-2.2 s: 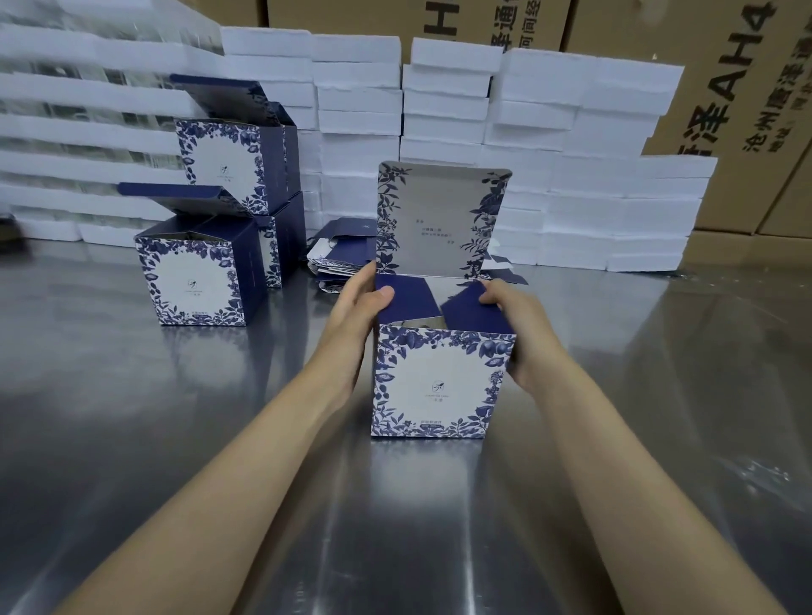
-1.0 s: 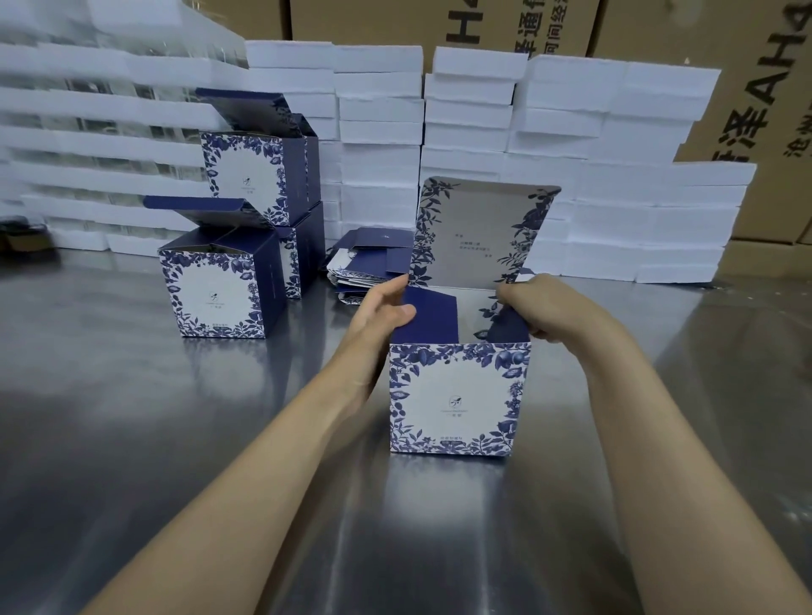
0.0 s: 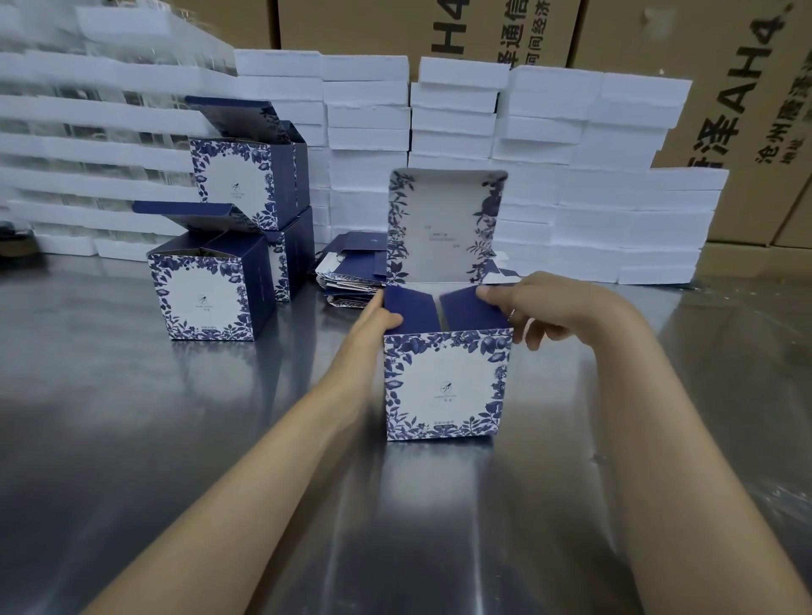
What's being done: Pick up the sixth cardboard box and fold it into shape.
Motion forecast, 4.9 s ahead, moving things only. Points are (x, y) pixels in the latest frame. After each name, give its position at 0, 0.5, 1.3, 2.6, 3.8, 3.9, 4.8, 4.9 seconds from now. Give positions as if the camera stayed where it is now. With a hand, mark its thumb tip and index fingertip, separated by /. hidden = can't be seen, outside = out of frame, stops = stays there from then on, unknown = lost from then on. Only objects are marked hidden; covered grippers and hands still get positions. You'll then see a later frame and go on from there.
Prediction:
navy floral cardboard box: (445, 358) (427, 342) (428, 349) (416, 339) (404, 356) (406, 357) (423, 352) (422, 354)
left hand: (400, 321)/(420, 296) (364, 310)/(366, 271) (425, 346)/(359, 252) (390, 289)/(390, 279) (384, 277)/(385, 269) (384, 281)/(387, 273) (393, 297)/(401, 281) (387, 295)/(395, 285)
right hand: (475, 289)/(504, 326) (478, 251)/(466, 271) (489, 262)/(459, 262) (425, 276)/(425, 279) (401, 288)/(405, 294) (409, 299)/(414, 297) (457, 265)/(446, 258) (444, 292)/(434, 281)

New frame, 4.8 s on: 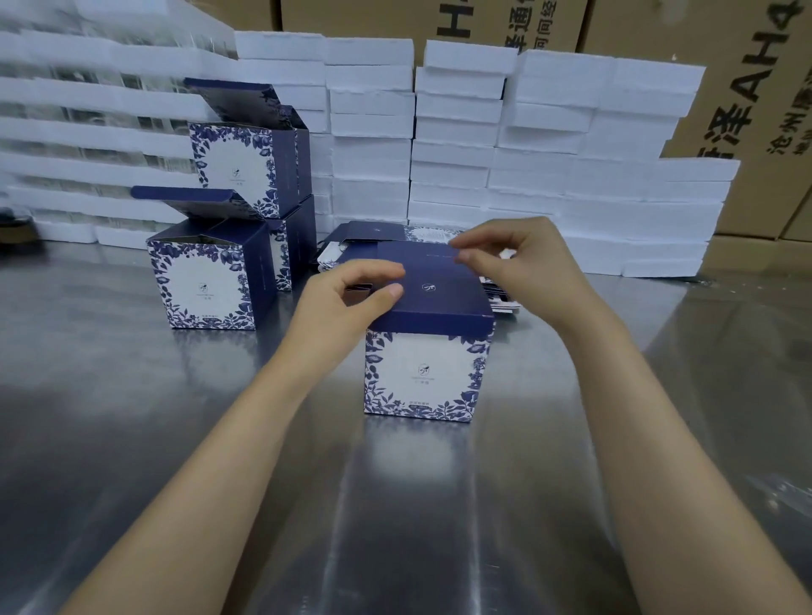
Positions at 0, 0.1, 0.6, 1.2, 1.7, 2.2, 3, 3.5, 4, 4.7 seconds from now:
navy floral cardboard box: (426, 342) (426, 344) (417, 342) (431, 345) (422, 346) (423, 346) (418, 331) (415, 333) (426, 326) (431, 328)
left hand: (396, 285)/(405, 270) (391, 284)/(399, 273) (393, 282)/(349, 257) (395, 290)/(377, 264) (401, 291)/(380, 260) (391, 296)/(375, 259) (378, 263)/(381, 265) (392, 284)/(392, 251) (470, 329)/(452, 290) (351, 317)/(337, 264)
right hand: (463, 254)/(452, 246) (449, 282)/(438, 270) (400, 294)/(423, 268) (452, 282)/(441, 270) (464, 296)/(445, 288) (466, 282)/(453, 278) (457, 304)/(455, 265) (444, 306)/(434, 273) (447, 297)/(459, 284) (447, 303)/(464, 332)

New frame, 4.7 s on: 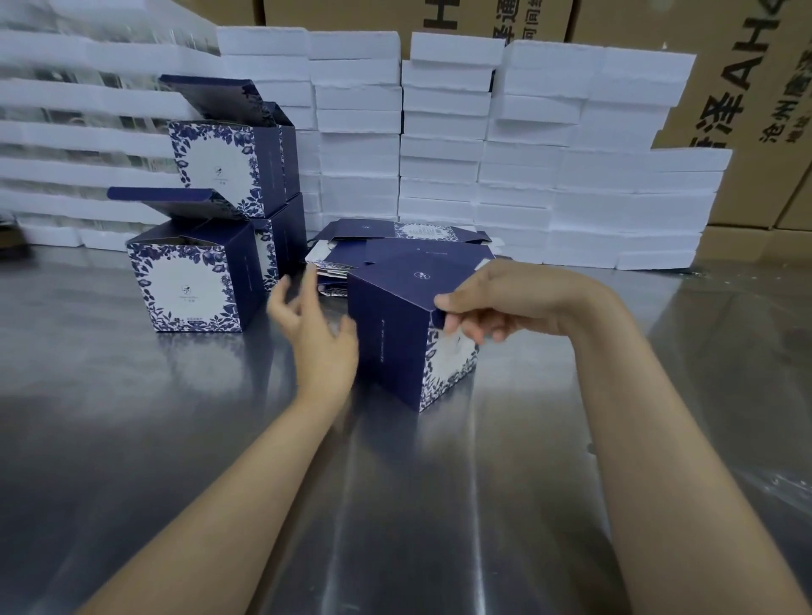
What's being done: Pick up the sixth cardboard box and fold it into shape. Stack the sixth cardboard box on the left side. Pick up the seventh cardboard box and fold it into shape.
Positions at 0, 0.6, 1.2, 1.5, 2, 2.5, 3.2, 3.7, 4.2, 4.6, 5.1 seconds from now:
navy floral cardboard box: (415, 327) (415, 318) (339, 278) (337, 256) (174, 160) (185, 175) stops
navy floral cardboard box: (409, 242) (409, 242) (409, 242) (409, 242) (409, 242) (409, 242) (409, 242) (365, 214) (439, 142) (401, 229) (381, 318)
left hand: (336, 317)/(321, 263) (404, 317)/(366, 285) (405, 327)/(292, 279) (390, 310)/(288, 239) (233, 194)/(108, 139) (272, 218)/(234, 195) (457, 353)/(471, 340) (442, 338)/(460, 314) (361, 292)/(372, 272) (369, 289)/(415, 311) (330, 299)/(378, 314)
right hand: (431, 301)/(448, 330) (438, 368)/(440, 340) (404, 361)/(391, 341) (417, 361)/(409, 345) (404, 353)/(398, 348) (417, 346)/(403, 350) (433, 309)/(434, 274) (462, 266)/(451, 243) (592, 99)/(605, 42) (522, 177)/(517, 142) (405, 325)/(425, 313)

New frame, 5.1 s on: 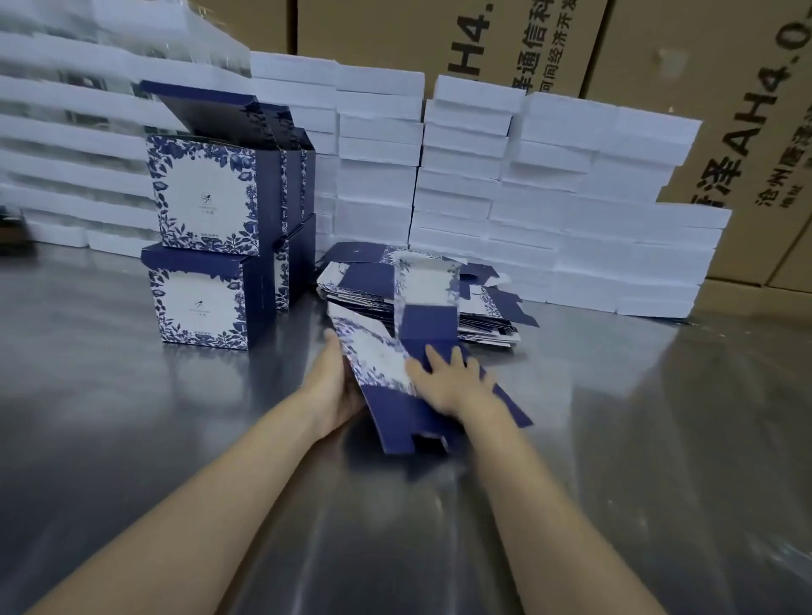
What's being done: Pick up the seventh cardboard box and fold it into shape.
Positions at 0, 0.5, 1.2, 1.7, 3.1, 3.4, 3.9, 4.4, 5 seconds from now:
navy floral cardboard box: (412, 361) (420, 381) (423, 386) (396, 333) (400, 327) (405, 332) (419, 333) (416, 327) (427, 328)
left hand: (344, 327)/(390, 345) (416, 376)/(415, 379) (358, 371)/(338, 350) (334, 329)/(359, 333) (321, 309)/(340, 320) (329, 310)/(349, 318) (368, 331)/(374, 297) (377, 326)/(340, 324) (383, 378)/(385, 327)
right hand: (415, 358)/(433, 346) (424, 381)/(451, 355) (443, 384)/(467, 370) (418, 373)/(426, 332) (487, 346)/(534, 303) (476, 362)/(450, 333) (473, 357)/(454, 343) (437, 366)/(436, 334) (450, 357)/(457, 324)

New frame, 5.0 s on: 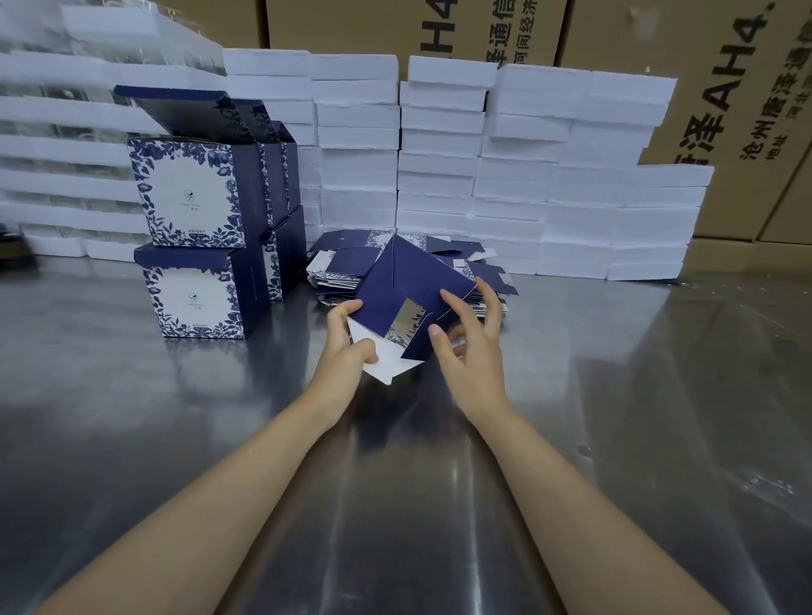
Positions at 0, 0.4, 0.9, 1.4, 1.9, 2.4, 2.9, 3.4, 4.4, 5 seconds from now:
navy floral cardboard box: (409, 302) (416, 305) (405, 299) (384, 303) (372, 308) (372, 310) (371, 310) (369, 311) (384, 321) (384, 321)
left hand: (371, 352)/(368, 304) (367, 314)/(394, 310) (383, 327)/(375, 292) (376, 315)/(320, 282) (367, 320)/(323, 292) (364, 317)/(320, 288) (362, 316)/(319, 289) (364, 316)/(315, 287) (308, 352)/(332, 326) (298, 316)/(304, 306)
right hand: (433, 328)/(437, 296) (443, 327)/(482, 280) (435, 328)/(456, 298) (411, 333)/(431, 305) (405, 342)/(422, 306) (405, 343)/(422, 306) (404, 342)/(421, 306) (411, 337)/(423, 304) (485, 362)/(464, 341) (483, 320)/(468, 314)

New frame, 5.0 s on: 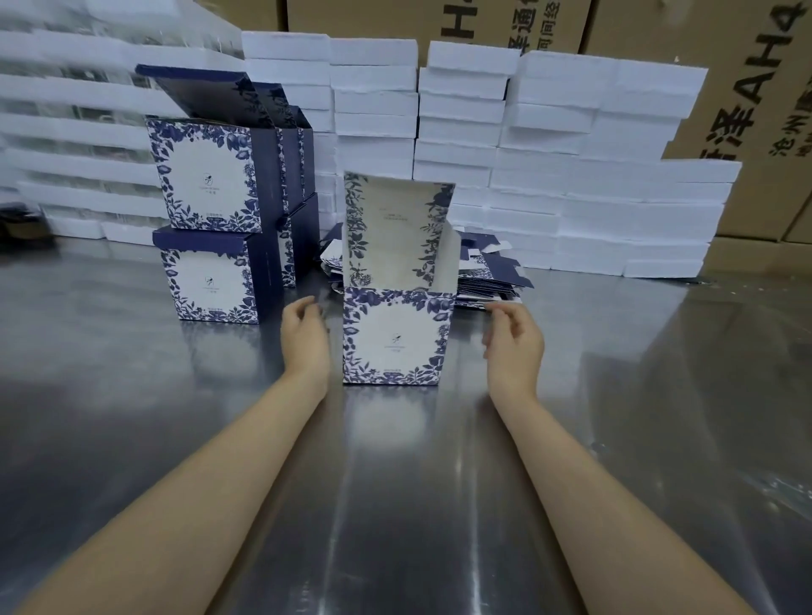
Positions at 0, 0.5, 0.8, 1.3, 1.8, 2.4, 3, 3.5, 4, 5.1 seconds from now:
navy floral cardboard box: (396, 317) (416, 285) (424, 285) (424, 286) (400, 316) (439, 343) (449, 349) stops
left hand: (313, 302)/(318, 293) (361, 312)/(373, 279) (365, 288)/(381, 290) (335, 287)/(356, 289) (354, 275)/(338, 252) (381, 288)/(384, 260) (391, 289)/(403, 252) (401, 295)/(422, 309) (408, 294)/(411, 317) (392, 274)/(386, 327)
right hand: (498, 312)/(483, 306) (467, 303)/(459, 297) (494, 301)/(476, 321) (498, 297)/(488, 296) (518, 258)/(454, 266) (490, 241)/(478, 239) (511, 244)/(514, 267) (509, 273)/(507, 270) (486, 286)/(485, 253) (480, 308)/(469, 296)

